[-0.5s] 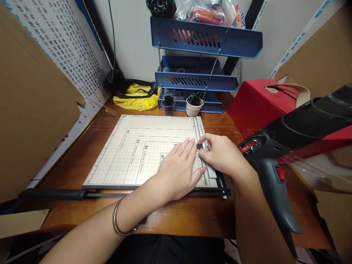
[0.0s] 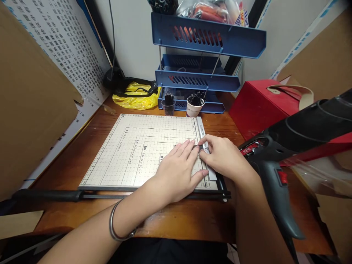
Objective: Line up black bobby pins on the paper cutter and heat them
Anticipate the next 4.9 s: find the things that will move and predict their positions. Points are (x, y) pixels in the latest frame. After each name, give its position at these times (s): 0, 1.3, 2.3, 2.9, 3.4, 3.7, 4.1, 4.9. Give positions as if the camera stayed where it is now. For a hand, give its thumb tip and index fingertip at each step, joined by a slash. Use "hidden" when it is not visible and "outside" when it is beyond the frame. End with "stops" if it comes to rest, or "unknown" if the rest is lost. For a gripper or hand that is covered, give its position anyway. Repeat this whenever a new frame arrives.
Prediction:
bunch of black bobby pins: (200, 147) (199, 146) (199, 148) (191, 147) stops
left hand: (209, 171)/(198, 145) (211, 173)/(202, 147) (210, 173)/(197, 141) (197, 171)/(184, 143) (196, 173)/(184, 143) unknown
right hand: (202, 150)/(199, 147) (210, 140)/(204, 140) (206, 139)/(202, 140) (196, 150)/(192, 145) (194, 144)/(190, 142) (194, 149)/(191, 146) stops

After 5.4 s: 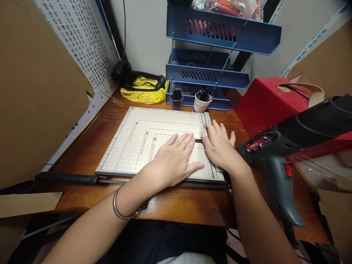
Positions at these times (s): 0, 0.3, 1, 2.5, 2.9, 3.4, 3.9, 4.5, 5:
left hand: (205, 165)/(195, 138) (204, 164)/(196, 138) (183, 140)/(183, 140) (185, 139)/(184, 140) (210, 164)/(198, 140) (211, 168)/(197, 142) (210, 168)/(197, 142) (209, 168)/(197, 141) (213, 167)/(199, 139)

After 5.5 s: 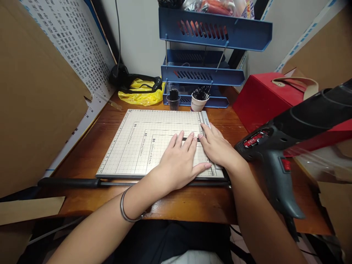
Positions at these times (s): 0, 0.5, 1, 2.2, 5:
left hand: (212, 165)/(197, 137) (202, 154)/(191, 132) (177, 138)/(181, 139) (184, 140)/(185, 137) (209, 146)/(202, 145)

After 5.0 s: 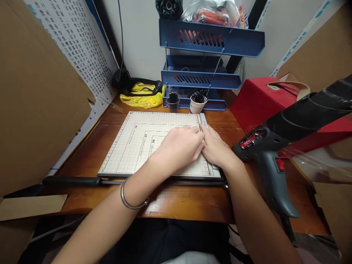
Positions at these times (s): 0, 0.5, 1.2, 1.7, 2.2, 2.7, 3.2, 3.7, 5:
left hand: (207, 146)/(199, 146) (208, 162)/(195, 138) (208, 161)/(194, 134) (208, 162)/(194, 136) (209, 162)/(195, 137) (209, 163)/(196, 138) (211, 169)/(196, 139) (211, 168)/(197, 138) (212, 169)/(199, 139)
right hand: (199, 137)/(200, 125) (200, 134)/(201, 123) (198, 141)/(201, 120) (204, 131)/(206, 119) (213, 130)/(218, 118) (204, 145)/(202, 138) stops

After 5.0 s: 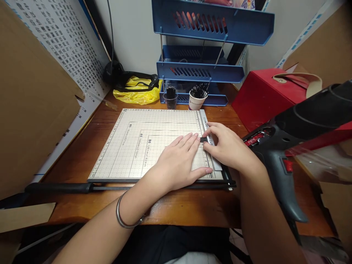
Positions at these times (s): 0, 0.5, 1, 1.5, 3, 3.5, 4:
right hand: (207, 142)/(204, 139) (210, 132)/(204, 131) (208, 132)/(203, 129) (209, 133)/(204, 129) (203, 133)/(205, 122) (204, 133)/(203, 122) (201, 136)/(201, 124)

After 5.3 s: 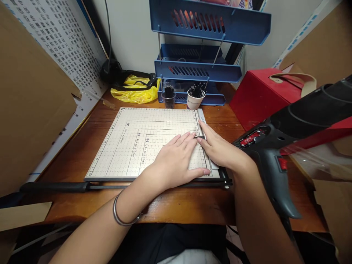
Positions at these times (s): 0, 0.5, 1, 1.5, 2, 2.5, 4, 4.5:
right hand: (199, 137)/(199, 121) (202, 137)/(200, 122) (202, 136)/(201, 122) (201, 136)/(200, 123) (202, 141)/(201, 123) (204, 140)/(199, 125) (206, 130)/(203, 121) (206, 133)/(202, 122)

